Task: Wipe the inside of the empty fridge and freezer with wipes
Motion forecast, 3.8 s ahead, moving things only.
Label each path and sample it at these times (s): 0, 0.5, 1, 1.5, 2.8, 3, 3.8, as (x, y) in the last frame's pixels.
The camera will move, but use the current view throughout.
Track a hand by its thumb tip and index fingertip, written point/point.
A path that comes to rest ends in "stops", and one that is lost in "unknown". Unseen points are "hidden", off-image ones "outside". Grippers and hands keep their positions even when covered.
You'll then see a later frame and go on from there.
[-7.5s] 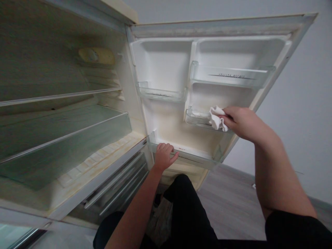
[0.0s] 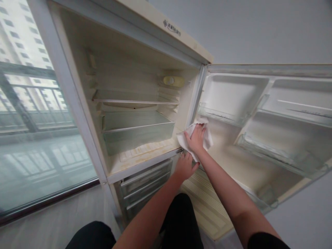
white cleaning wipe: (196, 138) (190, 132) (209, 137) (206, 143) (190, 158) (190, 155) (195, 163)
left hand: (198, 163)/(191, 159) (198, 164)/(192, 159) (198, 163)/(192, 159) (198, 163)/(193, 160) (195, 164)/(191, 155) (194, 164)/(191, 153) (187, 164)/(190, 153)
right hand: (187, 131)/(196, 123) (191, 125)/(197, 117) (209, 137)/(212, 128) (202, 143)/(199, 134) (188, 151)/(186, 149) (188, 151)/(186, 147) (194, 160)/(196, 164)

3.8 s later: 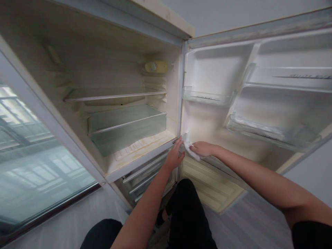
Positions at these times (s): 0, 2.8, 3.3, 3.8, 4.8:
white cleaning wipe: (191, 150) hidden (211, 123) (211, 129) (237, 143)
left hand: (183, 152)/(184, 141) (192, 153)/(187, 140) stops

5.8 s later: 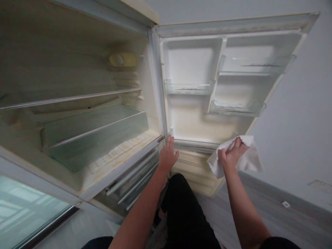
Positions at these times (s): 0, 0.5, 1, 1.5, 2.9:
white cleaning wipe: (217, 137) (224, 150) (194, 145) (182, 143) (171, 142)
left hand: (176, 151)/(173, 137) (178, 150)/(175, 136) (176, 151)/(174, 136) (162, 151)/(155, 144) (170, 147)/(172, 144)

